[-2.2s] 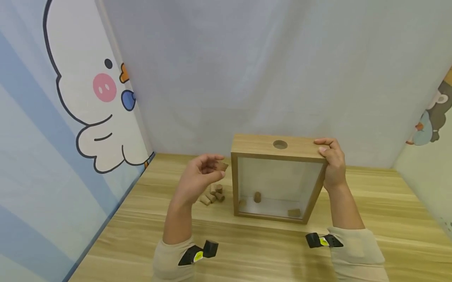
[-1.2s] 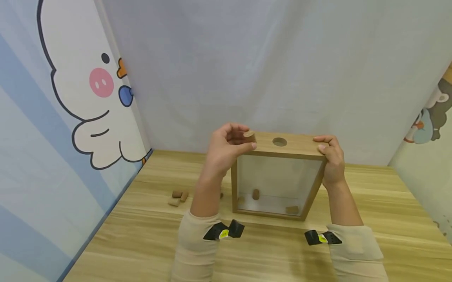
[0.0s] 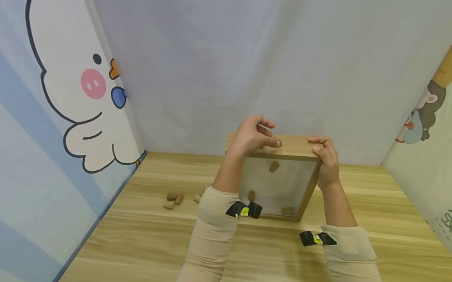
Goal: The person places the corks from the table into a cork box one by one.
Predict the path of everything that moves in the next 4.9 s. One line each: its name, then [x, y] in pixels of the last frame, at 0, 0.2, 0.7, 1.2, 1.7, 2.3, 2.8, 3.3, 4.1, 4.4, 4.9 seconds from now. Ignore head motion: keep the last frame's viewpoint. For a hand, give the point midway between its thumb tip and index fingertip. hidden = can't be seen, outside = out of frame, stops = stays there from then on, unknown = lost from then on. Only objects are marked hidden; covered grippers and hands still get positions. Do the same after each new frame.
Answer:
brown cork: [274, 166] [255, 201] stops
tan cork: [212, 186] [212, 186] [212, 186] [212, 186] [212, 186] [212, 186] [212, 186] [212, 185] [210, 185] [208, 181] [208, 171]
left hand: [271, 137] [266, 142] [243, 161] [223, 173] [213, 176] [213, 180] [212, 181] [212, 183] [209, 181] [208, 177] [208, 169]

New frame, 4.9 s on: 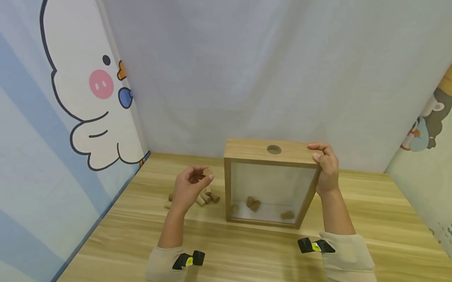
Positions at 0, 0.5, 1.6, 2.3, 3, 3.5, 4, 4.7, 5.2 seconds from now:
tan cork: [208, 173] [210, 157] [251, 133] [276, 140] [276, 206] stops
left hand: [209, 171] [212, 155] [250, 134] [274, 139] [273, 140] [251, 165] [232, 180] [205, 185] [190, 189]

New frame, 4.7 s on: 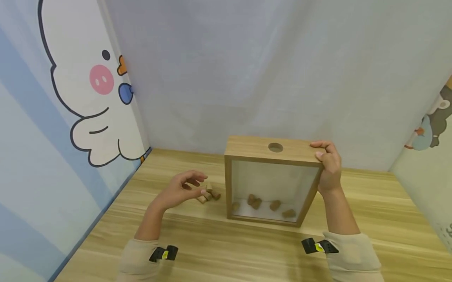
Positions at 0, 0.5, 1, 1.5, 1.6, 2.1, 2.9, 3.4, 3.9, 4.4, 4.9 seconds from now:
pale cork: [171, 202] [171, 202] [171, 202] [171, 202] [171, 202] [172, 203] [172, 204] [178, 199] [181, 194] [189, 189] [195, 181]
left hand: [204, 182] [189, 187] [177, 193] [171, 196] [172, 197] [170, 200] [171, 201] [177, 197] [179, 192] [186, 186] [193, 179]

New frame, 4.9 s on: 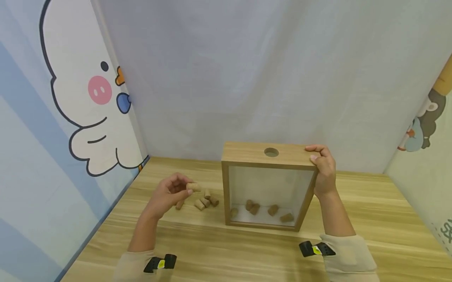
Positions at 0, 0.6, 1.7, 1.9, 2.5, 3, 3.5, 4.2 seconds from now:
pale cork: [193, 187] [198, 183] [215, 166] [217, 163] [228, 150] [250, 141] [272, 141] [262, 195]
left hand: [191, 186] [197, 181] [216, 166] [218, 163] [229, 151] [249, 145] [269, 143] [268, 142]

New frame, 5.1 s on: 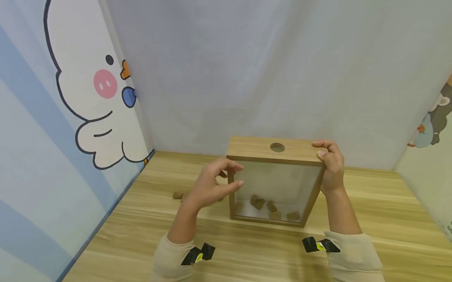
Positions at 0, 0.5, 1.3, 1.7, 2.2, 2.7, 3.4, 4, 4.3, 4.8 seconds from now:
dark brown cork: [178, 195] [178, 195] [178, 195] [178, 195] [178, 195] [176, 195] [177, 193] [183, 186] [187, 179] [191, 171]
left hand: [239, 174] [221, 181] [191, 183] [183, 186] [178, 188] [178, 191] [178, 190] [183, 185] [189, 178] [193, 171]

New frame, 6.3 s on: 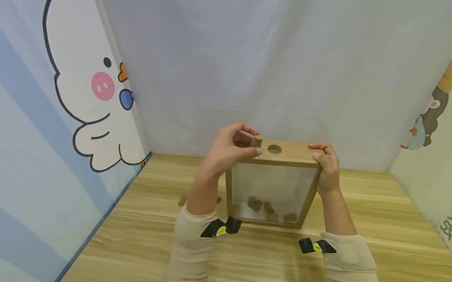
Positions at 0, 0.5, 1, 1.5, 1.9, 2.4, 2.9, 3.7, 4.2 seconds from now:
dark brown cork: [256, 142] [275, 136] [274, 139] [245, 210] stops
left hand: [255, 143] [273, 139] [271, 140] [262, 149] [246, 167] [228, 187] [207, 193] [187, 192] [182, 195]

